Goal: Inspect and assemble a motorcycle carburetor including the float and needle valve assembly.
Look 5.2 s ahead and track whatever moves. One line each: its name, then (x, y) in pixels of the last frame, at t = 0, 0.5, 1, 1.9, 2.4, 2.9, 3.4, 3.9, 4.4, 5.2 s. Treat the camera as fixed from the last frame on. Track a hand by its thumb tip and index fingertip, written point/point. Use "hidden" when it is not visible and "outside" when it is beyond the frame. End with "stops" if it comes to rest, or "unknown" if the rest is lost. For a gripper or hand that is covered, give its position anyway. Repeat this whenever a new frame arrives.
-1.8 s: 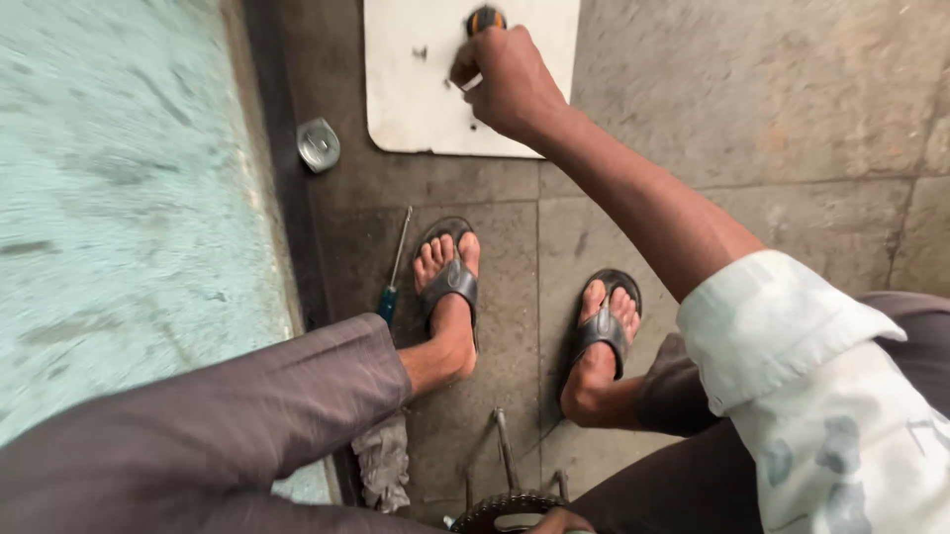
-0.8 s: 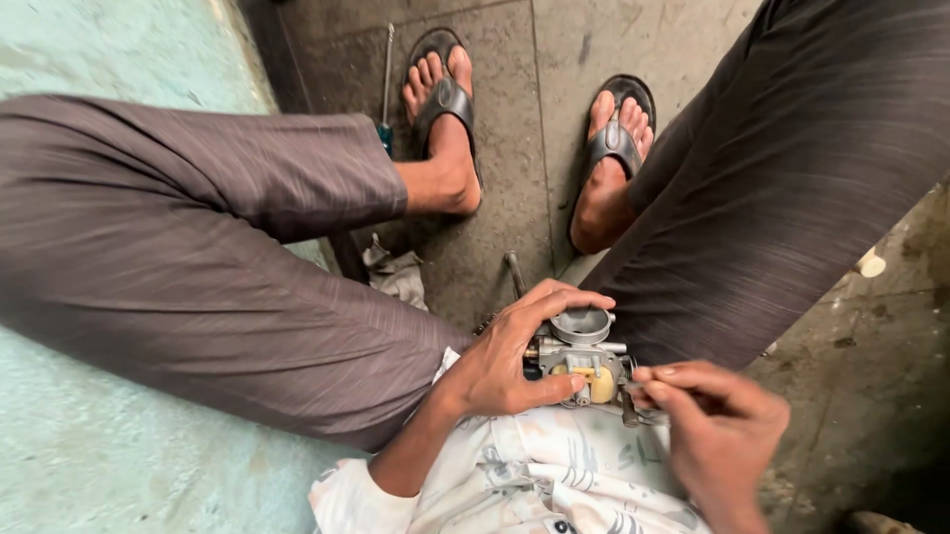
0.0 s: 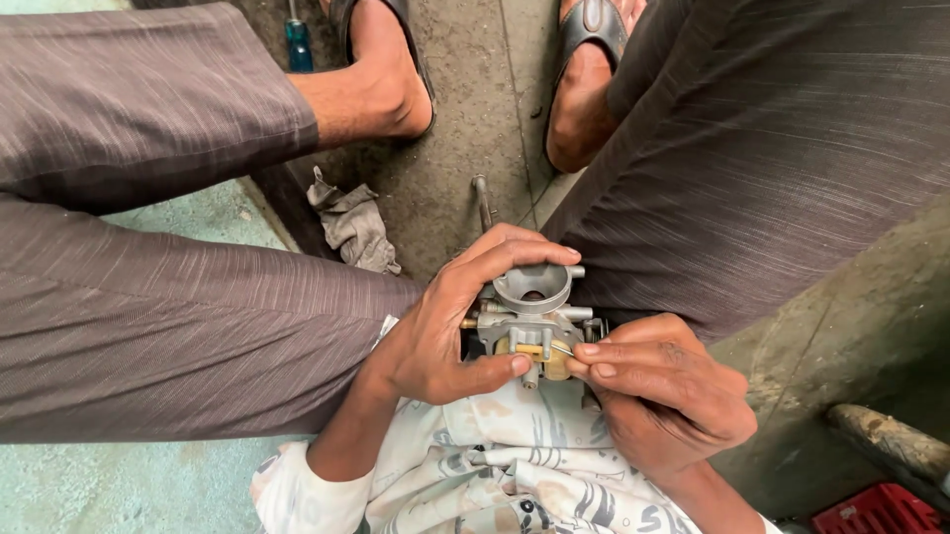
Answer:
metal carburetor body with yellow float: (531, 326) (526, 328) (523, 334) (534, 347) (539, 346) (536, 344) (532, 344) (532, 345) (529, 350) (530, 380)
thin metal float pivot pin: (564, 350) (569, 354) (574, 361) (573, 375) hidden hidden hidden hidden hidden hidden
left hand: (528, 373)/(557, 265) (518, 376)/(548, 266) (515, 387)/(549, 271) (520, 404)/(565, 281) (528, 411)/(572, 274) (531, 413)/(568, 272) (528, 412)/(562, 271) (529, 413)/(561, 267) (528, 424)/(558, 270) (530, 440)/(563, 292)
right hand: (579, 359)/(598, 366) (582, 363)/(605, 368) (593, 365)/(616, 368) (600, 383)/(609, 380) (613, 412)/(601, 383) (616, 401)/(592, 381) (584, 391)/(596, 386) (584, 378)/(601, 390) (596, 394)/(606, 400) (590, 410)/(603, 403)

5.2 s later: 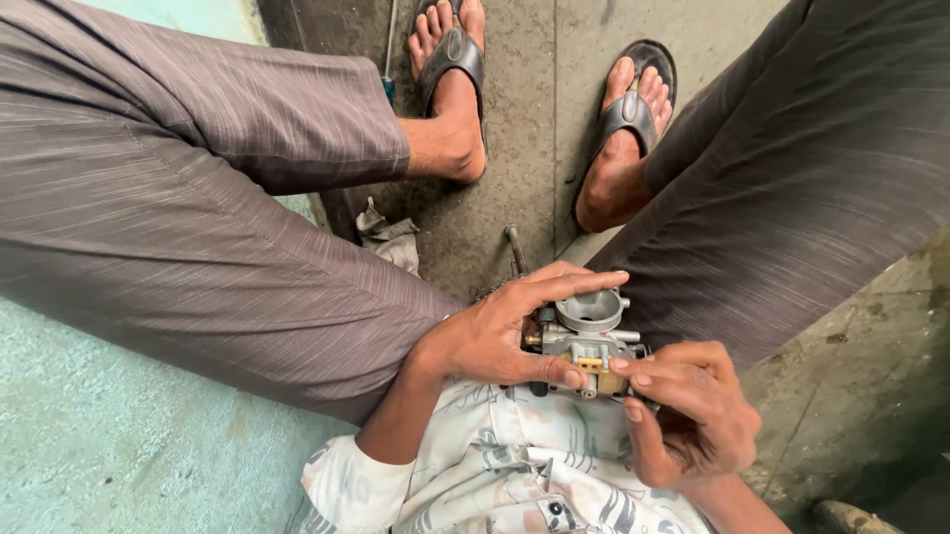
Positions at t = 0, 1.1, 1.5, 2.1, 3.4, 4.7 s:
metal carburetor body with yellow float: (586, 347) (608, 359) outside outside (542, 384) (549, 400)
left hand: (583, 396)/(621, 280) (625, 521)/(606, 164) unknown
right hand: (630, 384)/(647, 372) (593, 485)/(761, 451) (616, 530)/(783, 433) outside/(745, 451) (586, 486)/(676, 403) (562, 533)/(670, 454)

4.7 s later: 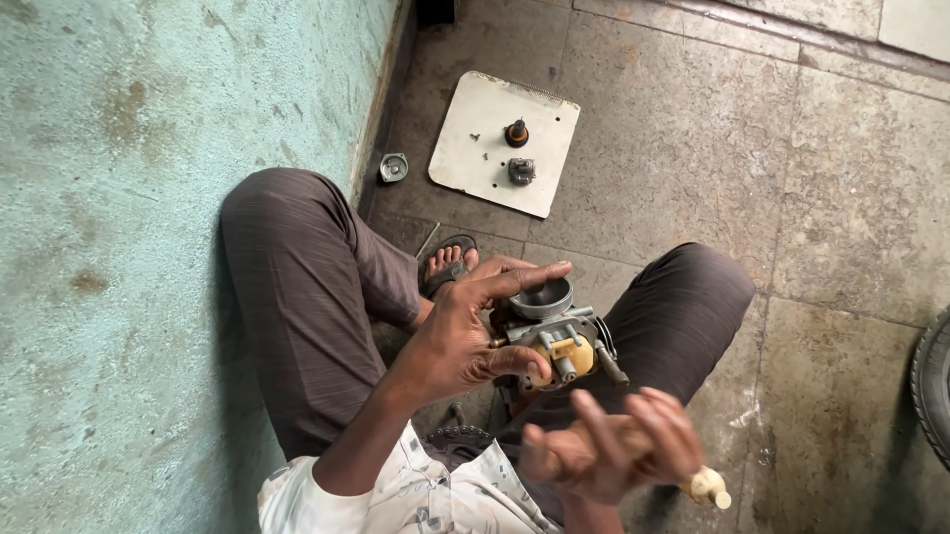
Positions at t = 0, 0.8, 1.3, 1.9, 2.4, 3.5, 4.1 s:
metal carburetor body with yellow float: (552, 334) (557, 348) (562, 346) (602, 345) (599, 392) (569, 381) (512, 288)
left hand: (541, 387)/(563, 269) (532, 394)/(578, 286) (548, 395)/(584, 287) (567, 387)/(568, 275) (557, 418)/(584, 330) (521, 454)/(546, 313) (521, 345)/(520, 238)
right hand: (540, 426)/(590, 397) (551, 404)/(592, 364) (548, 413)/(601, 360) (578, 386)/(703, 310) (583, 425)/(716, 324) (555, 420)/(673, 310) (528, 317)/(610, 188)

